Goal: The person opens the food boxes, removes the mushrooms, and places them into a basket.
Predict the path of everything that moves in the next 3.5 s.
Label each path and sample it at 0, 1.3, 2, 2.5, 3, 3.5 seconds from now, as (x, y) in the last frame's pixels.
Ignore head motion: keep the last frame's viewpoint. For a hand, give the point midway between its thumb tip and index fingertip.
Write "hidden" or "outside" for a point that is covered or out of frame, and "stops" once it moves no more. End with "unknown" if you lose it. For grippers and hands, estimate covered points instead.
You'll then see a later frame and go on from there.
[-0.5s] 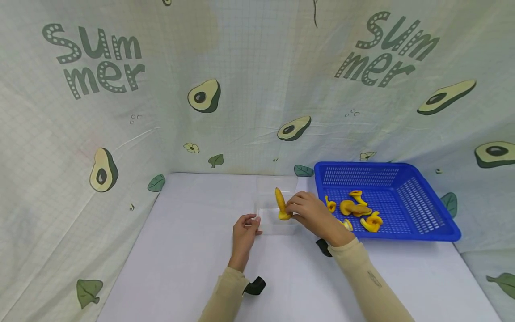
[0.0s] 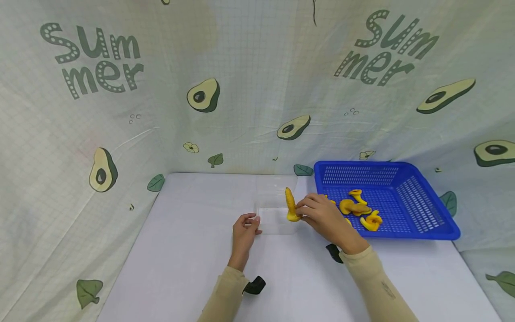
long yellow mushroom: (291, 205) (324, 204) (342, 204) (346, 206) (347, 207) (345, 215)
right hand: (301, 220) (335, 222) (352, 222) (356, 222) stops

